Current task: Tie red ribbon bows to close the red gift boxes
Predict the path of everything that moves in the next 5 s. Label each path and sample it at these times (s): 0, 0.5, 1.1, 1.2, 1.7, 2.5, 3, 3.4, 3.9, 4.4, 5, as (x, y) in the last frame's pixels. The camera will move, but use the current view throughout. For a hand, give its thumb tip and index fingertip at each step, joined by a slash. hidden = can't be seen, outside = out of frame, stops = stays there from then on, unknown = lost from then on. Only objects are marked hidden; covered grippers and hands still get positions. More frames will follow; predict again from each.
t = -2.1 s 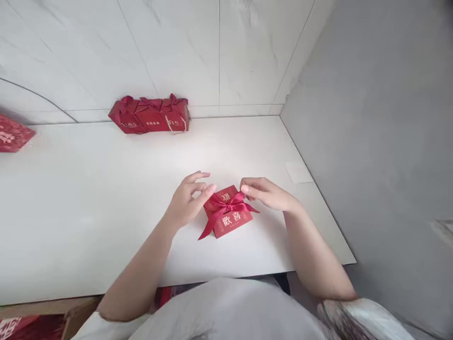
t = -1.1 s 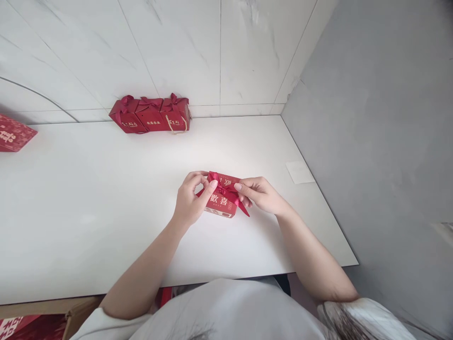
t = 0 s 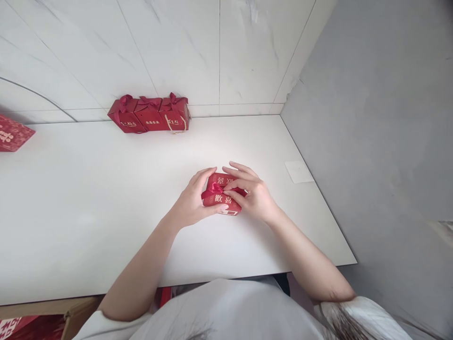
red gift box with white double-happiness panel: (223, 195) (225, 194) (223, 198) (223, 198) (220, 201) (223, 200) (224, 202) (222, 203) (222, 204) (218, 201) (217, 197)
left hand: (226, 204)/(218, 169) (214, 183)/(211, 185) (211, 196)/(212, 197) (211, 197)/(212, 197) (214, 188)/(219, 192) (205, 184)/(217, 189) (216, 187)/(218, 192) (217, 186)/(213, 195) (215, 184)/(219, 185) (212, 186)/(209, 195) (203, 174)/(212, 176)
right hand: (228, 190)/(225, 194) (246, 174)/(248, 182) (236, 185)/(245, 195) (235, 185)/(245, 195) (222, 197)/(220, 195) (232, 193)/(229, 186) (235, 187)/(244, 197) (234, 181)/(240, 191) (232, 184)/(242, 194) (230, 184)/(242, 194) (231, 177)/(239, 189)

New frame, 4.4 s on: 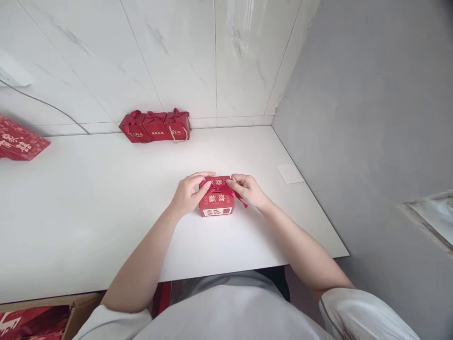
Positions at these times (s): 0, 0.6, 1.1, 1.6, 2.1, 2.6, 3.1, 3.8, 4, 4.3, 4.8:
red gift box with white double-happiness panel: (217, 196) (215, 194) (217, 188) (212, 175) (209, 166) (203, 163) (221, 177) (224, 168) (224, 167) (225, 168) (218, 168)
left hand: (211, 182)/(209, 191) (203, 172)/(211, 175) (212, 205)/(209, 175) (212, 187)/(197, 160) (210, 177)/(193, 155) (207, 177)/(189, 157) (217, 191)/(206, 159) (211, 176)/(215, 163) (210, 177)/(213, 163) (212, 177)/(215, 163) (210, 173)/(213, 159)
right hand: (226, 180)/(238, 190) (227, 174)/(236, 186) (235, 174)/(222, 171) (224, 189)/(230, 157) (234, 173)/(233, 168) (236, 177)/(231, 176) (229, 187)/(235, 155) (237, 166)/(231, 163) (238, 167)/(233, 161) (239, 167)/(234, 163) (229, 179)/(234, 157)

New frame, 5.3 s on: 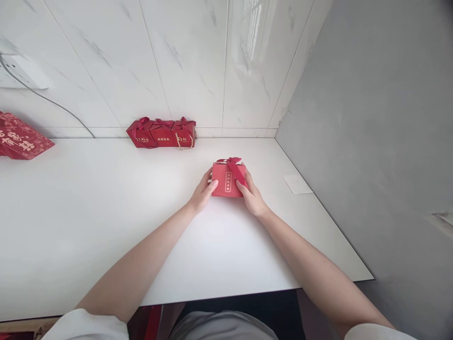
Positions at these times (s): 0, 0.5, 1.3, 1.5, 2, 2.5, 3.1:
red gift box with white double-happiness panel: (229, 178) (221, 166) (223, 173) (220, 174) (215, 190) (207, 199) (205, 211)
left hand: (216, 179)/(216, 167) (213, 178)/(205, 162) (197, 171)/(220, 175) (192, 168)/(218, 174) (200, 180)/(207, 174) (216, 173)/(202, 168) (211, 216)/(219, 186)
right hand: (237, 181)/(240, 163) (234, 184)/(240, 163) (231, 191)/(238, 163) (230, 192)/(236, 165) (243, 183)/(239, 193) (240, 183)/(236, 197) (238, 193)/(245, 203)

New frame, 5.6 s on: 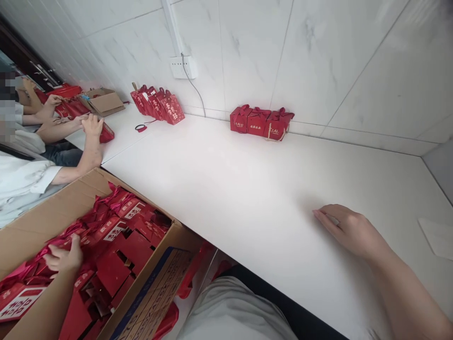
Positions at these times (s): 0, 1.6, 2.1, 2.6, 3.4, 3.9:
red gift box with gold emblem and gold cord: (279, 126) hidden (353, 149) (374, 163) (311, 219) (318, 204)
red gift box with small gold lettering: (258, 123) (265, 120) (321, 142) (342, 145) stops
red gift box with gold characters and dark cord: (240, 120) (248, 116) (291, 137) (308, 139) stops
left hand: (95, 228)/(64, 226) (238, 130)/(237, 124) (270, 146)/(268, 144) (278, 163)/(274, 164) (277, 218)/(307, 185) (304, 184)/(296, 182)

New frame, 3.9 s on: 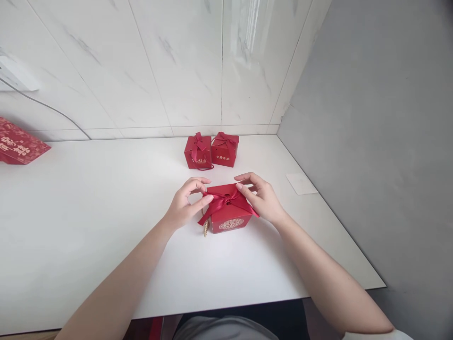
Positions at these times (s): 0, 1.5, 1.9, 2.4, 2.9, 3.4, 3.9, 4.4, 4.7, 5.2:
red gift box with gold emblem and gold cord: (227, 209) (219, 211) (224, 208) (210, 206) (217, 217) (222, 221) stops
left hand: (209, 196)/(206, 195) (197, 189)/(182, 201) (163, 177)/(158, 186) (173, 177)/(174, 176) (206, 206)/(187, 214) (209, 225)/(200, 225) (213, 217)/(201, 226) (210, 209)/(192, 221) (206, 213)/(191, 227) (202, 211)/(197, 223)
right hand: (237, 185)/(236, 184) (255, 204)/(262, 210) (283, 203)/(294, 210) (268, 190)/(269, 198) (235, 201)/(242, 209) (241, 220)/(247, 216) (239, 213)/(254, 224) (240, 217)/(256, 225) (242, 217)/(253, 226) (242, 209)/(246, 220)

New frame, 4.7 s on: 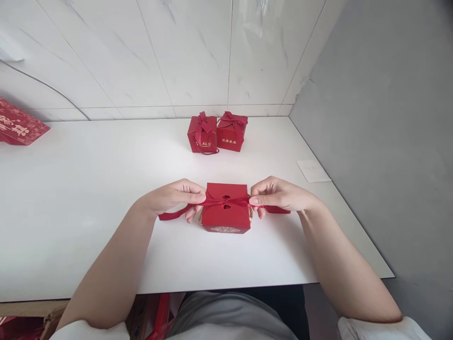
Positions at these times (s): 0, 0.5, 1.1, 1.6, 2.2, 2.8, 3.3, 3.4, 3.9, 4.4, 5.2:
left hand: (210, 199)/(195, 212) (205, 196)/(201, 209) (207, 181)/(209, 190) (221, 192)/(220, 196) (221, 187)/(225, 196) (222, 186)/(223, 187) (220, 184)/(213, 182) (221, 184)/(215, 183) (228, 188)/(225, 186) (222, 183)/(225, 189) (221, 180)/(222, 190)
right hand: (249, 203)/(260, 212) (249, 195)/(252, 207) (246, 195)/(247, 204) (247, 194)/(247, 204) (237, 187)/(228, 187) (233, 189)/(229, 190) (234, 188)/(242, 183) (233, 189)/(239, 188) (231, 191)/(235, 189) (231, 191)/(231, 193) (231, 192)/(231, 193)

